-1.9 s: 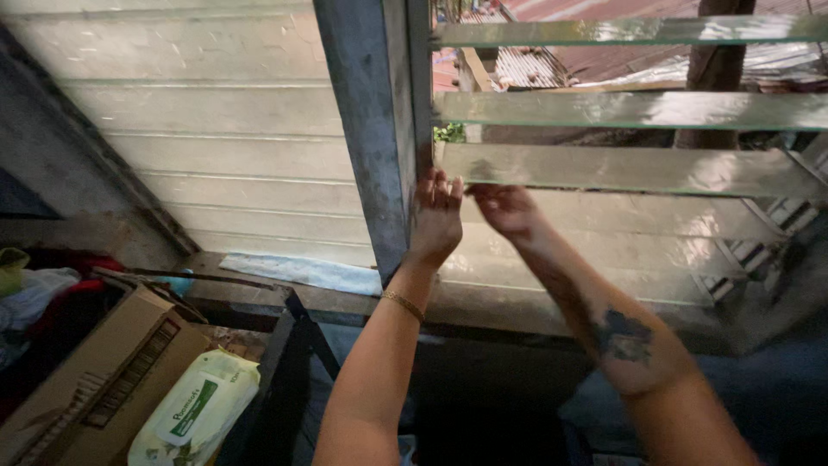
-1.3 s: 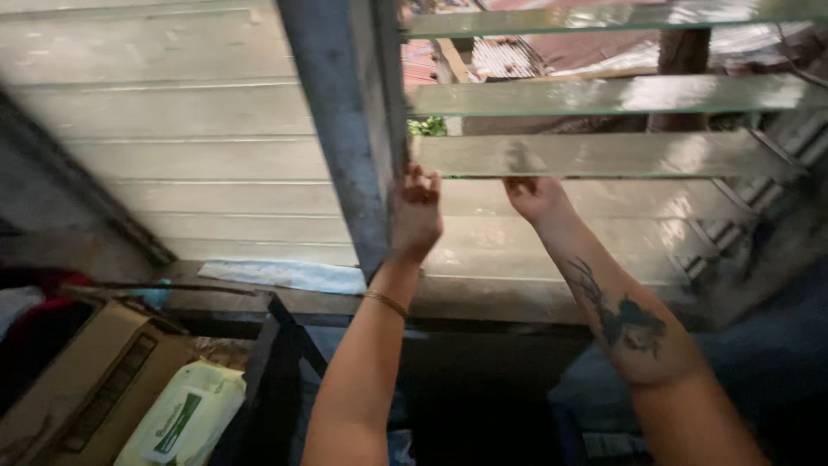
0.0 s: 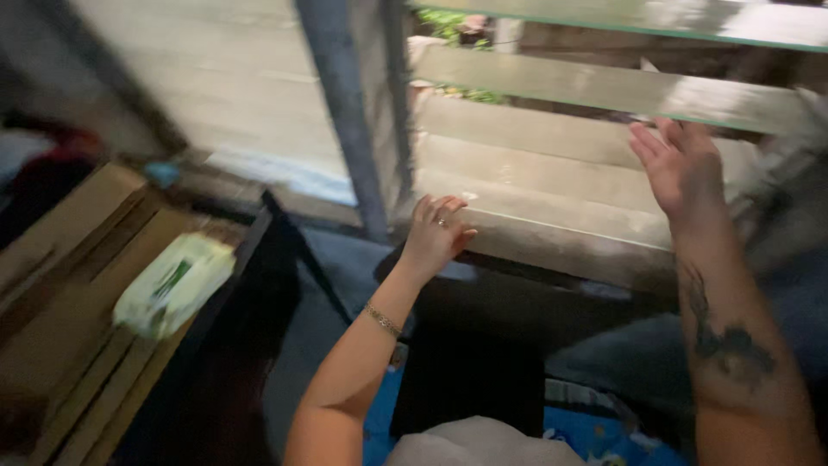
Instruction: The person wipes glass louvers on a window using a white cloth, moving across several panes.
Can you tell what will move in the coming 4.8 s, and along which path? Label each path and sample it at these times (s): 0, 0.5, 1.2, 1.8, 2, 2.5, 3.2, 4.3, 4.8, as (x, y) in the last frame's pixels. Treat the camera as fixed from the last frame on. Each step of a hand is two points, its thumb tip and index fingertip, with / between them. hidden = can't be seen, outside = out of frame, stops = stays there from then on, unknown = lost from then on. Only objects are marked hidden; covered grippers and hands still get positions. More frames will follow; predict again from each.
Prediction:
yellow-green wet wipes pack: (175, 283) (175, 283) (199, 278) (371, 253) (434, 261) (522, 258) (530, 261) (525, 257) (516, 256)
left hand: (473, 233)/(460, 229) (312, 256)/(301, 238) (178, 301)/(167, 298) (346, 229)/(350, 226) (410, 233)/(413, 230) (489, 240)/(495, 238) (520, 279)/(509, 248) (545, 261)/(547, 252) (543, 266)/(545, 261)
right hand: (690, 115)/(671, 109) (339, 259)/(313, 244) (261, 292)/(238, 266) (378, 276)/(382, 229) (440, 277)/(450, 237) (525, 275)/(533, 242) (542, 249)/(541, 238) (568, 268)/(566, 260) (556, 268)/(557, 262)

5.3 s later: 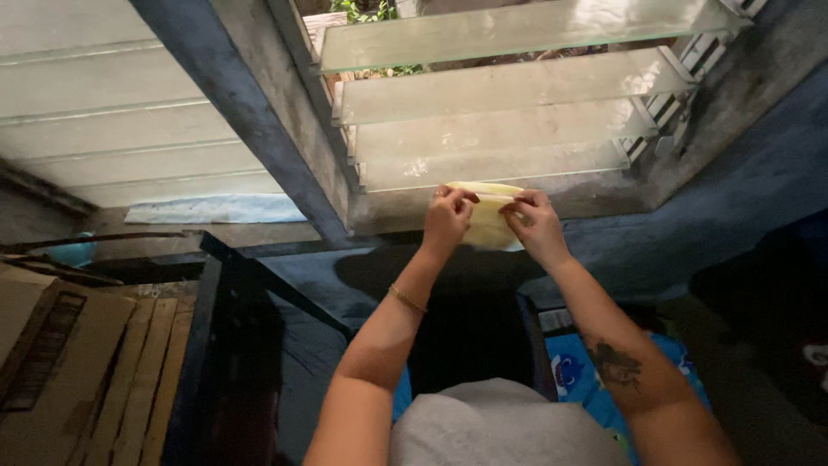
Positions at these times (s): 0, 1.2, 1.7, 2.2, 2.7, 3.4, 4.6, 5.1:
yellow-green wet wipes pack: (486, 215) (487, 216) (489, 219) (496, 215) (500, 214) (490, 214) (503, 216) (502, 206)
white wet wipe: hidden hidden hidden (507, 191) (565, 149) (544, 228) (571, 256) (548, 265)
left hand: (469, 203)/(474, 198) (468, 211)/(475, 178) (470, 207)/(477, 180) (475, 205)/(481, 189) (492, 213)/(480, 202) (482, 207)/(481, 199) (498, 216)/(506, 195) (515, 233)/(512, 205)
right hand: (506, 216)/(504, 208) (489, 216)/(492, 216) (494, 201)/(498, 199) (519, 186)/(518, 187) (609, 135)/(601, 125) (491, 212)/(495, 212) (587, 212)/(579, 203) (539, 228)/(531, 210)

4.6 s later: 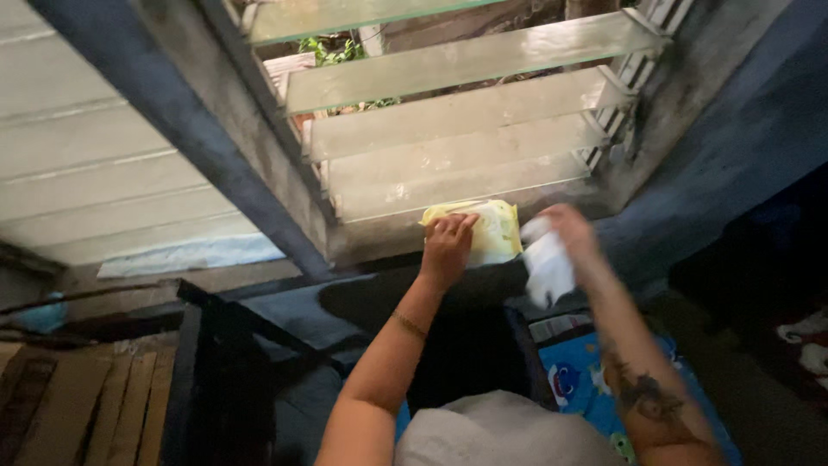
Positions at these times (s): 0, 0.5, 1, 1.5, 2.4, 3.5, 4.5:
yellow-green wet wipes pack: (476, 232) (487, 216) (487, 222) (489, 224) (488, 222) (337, 266) (56, 404)
white wet wipe: (546, 264) (526, 275) (523, 290) (522, 291) (516, 298) (428, 294) (378, 251)
left hand: (472, 232)/(477, 212) (490, 247)/(484, 221) (489, 269)/(486, 227) (481, 265)/(471, 224) (495, 259)/(473, 223) (388, 280)/(357, 242) (375, 271)/(353, 234)
right hand: (556, 220)/(547, 213) (514, 240)/(504, 224) (509, 253)/(504, 232) (510, 254)/(506, 230) (501, 259)/(509, 229) (428, 275)/(420, 246) (397, 211)/(388, 194)

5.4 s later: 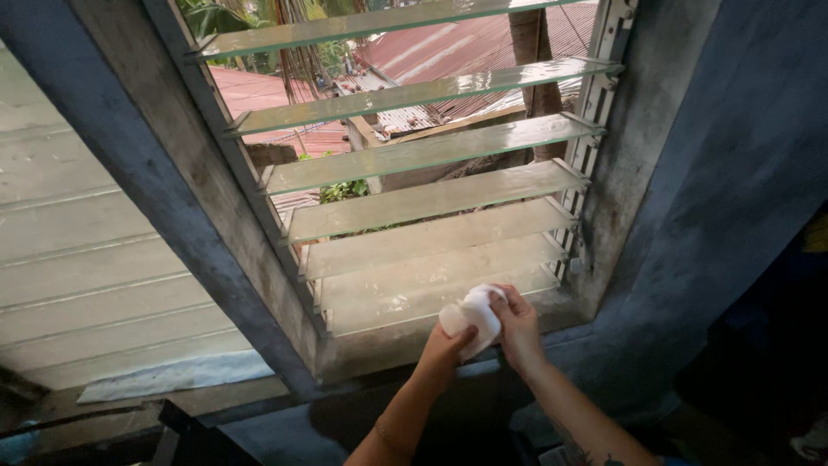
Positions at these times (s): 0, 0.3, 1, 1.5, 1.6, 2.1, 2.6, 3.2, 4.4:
white wet wipe: (483, 311) (508, 282) (560, 222) (523, 224) (528, 223) (484, 226) (497, 214) (392, 238) (539, 211)
white wet wipe: (455, 321) (478, 330) (463, 326) (410, 320) (403, 324) (351, 328) (336, 286) stops
left hand: (474, 327)/(475, 315) (479, 333)/(483, 324) (458, 331)/(463, 322) (412, 326)/(411, 316) (404, 329)/(403, 318) (356, 331)/(343, 324) (324, 298)/(319, 283) (329, 293)/(317, 275) (334, 294)/(311, 265)
right hand: (494, 296)/(486, 289) (524, 274)/(518, 267) (586, 224)/(580, 220) (524, 228)/(525, 205) (527, 225)/(529, 213) (467, 238)/(477, 239) (498, 227)/(495, 219) (396, 250)/(398, 249) (525, 210)/(533, 215)

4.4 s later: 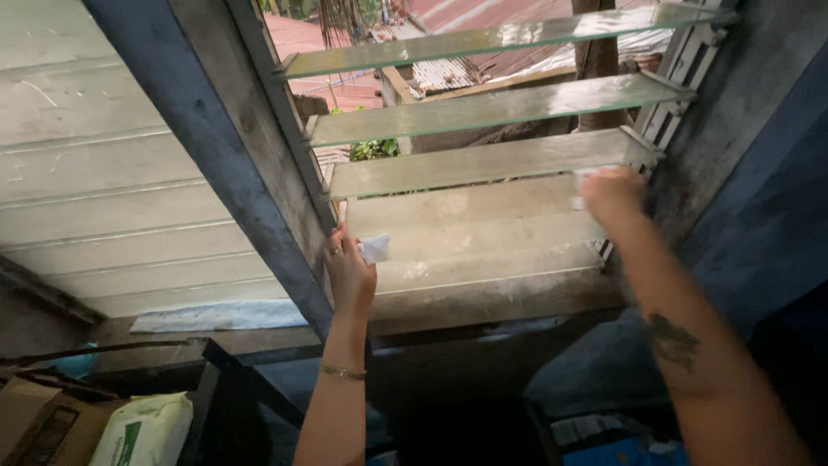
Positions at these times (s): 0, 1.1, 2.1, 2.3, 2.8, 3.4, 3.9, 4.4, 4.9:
white wet wipe: (589, 185) (576, 191) (474, 199) (398, 212) (580, 188) (569, 193) (466, 205) (513, 199) (512, 200)
left hand: (366, 257)/(345, 226) (362, 253)/(353, 240) (358, 253)/(349, 239) (359, 250)/(346, 234) (361, 253)/(351, 237) (360, 252)/(353, 243) (360, 256)/(353, 244) (358, 254)/(348, 237) (358, 252)/(349, 236)
right hand: (574, 183)/(581, 189) (569, 204)/(573, 198) (460, 218)/(468, 208) (389, 229)/(399, 212) (583, 186)/(589, 183) (557, 210)/(562, 204) (465, 221)/(471, 223) (508, 209)/(516, 212) (509, 210)/(514, 207)

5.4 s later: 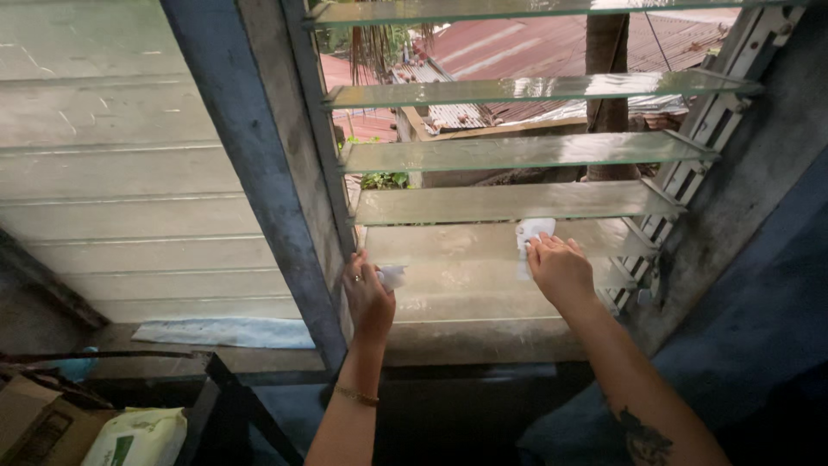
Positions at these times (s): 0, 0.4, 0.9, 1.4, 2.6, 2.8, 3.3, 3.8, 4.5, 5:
white wet wipe: (533, 237) (501, 233) (519, 239) (547, 237) (548, 241) (549, 244) (550, 241) (549, 242) (549, 240) (514, 242)
white wet wipe: (391, 276) (391, 277) (392, 279) (423, 309) hidden hidden hidden hidden (481, 290) hidden
left hand: (380, 279)/(371, 262) (378, 278)/(375, 269) (380, 276)/(372, 266) (439, 297)/(419, 290) (607, 412)/(587, 357) (605, 407)/(588, 359) (600, 392)/(592, 362) (649, 355)/(644, 335) (516, 293)/(518, 272) (383, 288)/(386, 255)
right hand: (531, 249)/(534, 242) (486, 255)/(489, 254) (526, 252)/(524, 243) (543, 244)/(550, 236) (548, 248)/(551, 240) (549, 249)/(556, 239) (550, 249)/(551, 239) (550, 250)/(551, 240) (561, 249)/(556, 239) (510, 254)/(517, 254)

